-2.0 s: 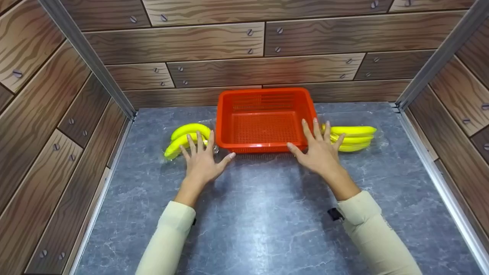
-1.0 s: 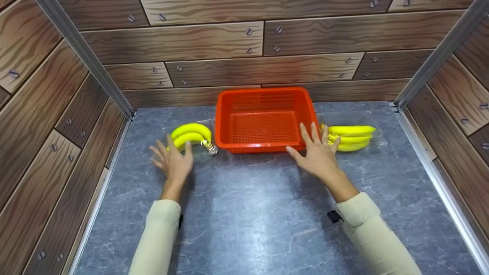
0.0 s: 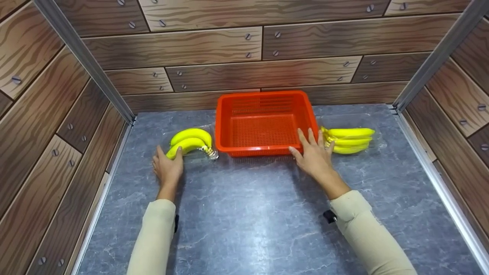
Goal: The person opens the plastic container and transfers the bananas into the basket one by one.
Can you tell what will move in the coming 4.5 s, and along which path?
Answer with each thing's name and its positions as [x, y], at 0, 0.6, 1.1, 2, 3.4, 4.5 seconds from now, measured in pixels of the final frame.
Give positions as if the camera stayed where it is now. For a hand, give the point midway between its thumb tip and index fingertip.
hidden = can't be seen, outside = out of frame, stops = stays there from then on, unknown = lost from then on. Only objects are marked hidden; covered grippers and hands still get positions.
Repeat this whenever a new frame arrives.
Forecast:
clear plastic clamshell container: [191, 144] [192, 146] [192, 148] [194, 152] stops
right hand: [300, 141] [300, 138] [289, 143] [227, 159] [220, 155] [220, 155]

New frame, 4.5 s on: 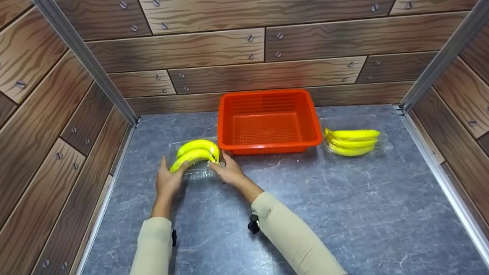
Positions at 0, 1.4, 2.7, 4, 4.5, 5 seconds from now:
clear plastic clamshell container: [195, 158] [198, 167] [209, 177] [231, 179] stops
bunch of two yellow bananas: [196, 151] [199, 160] [209, 170] [232, 171] stops
left hand: [183, 163] [187, 169] [196, 178] [218, 178] stops
right hand: [222, 158] [226, 164] [239, 174] [261, 177] stops

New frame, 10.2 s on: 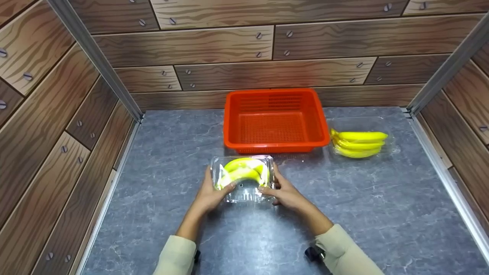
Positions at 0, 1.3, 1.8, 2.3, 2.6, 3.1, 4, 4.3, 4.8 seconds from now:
left hand: [230, 175] [233, 176] [234, 177] [234, 176] [234, 176] [233, 177] [232, 189] stops

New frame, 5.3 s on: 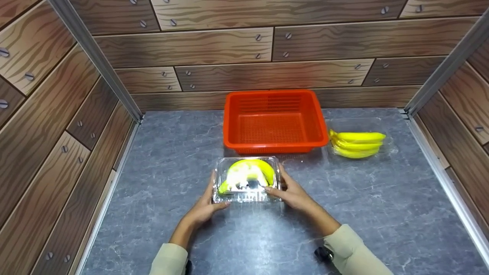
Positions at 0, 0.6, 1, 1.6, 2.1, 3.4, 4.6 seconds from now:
right hand: [280, 177] [256, 187] [249, 188] stops

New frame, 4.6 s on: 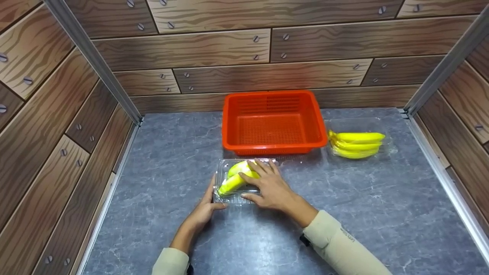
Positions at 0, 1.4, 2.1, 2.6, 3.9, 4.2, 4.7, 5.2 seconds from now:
right hand: [248, 187] [242, 186] [243, 186] [241, 183] [260, 188] stops

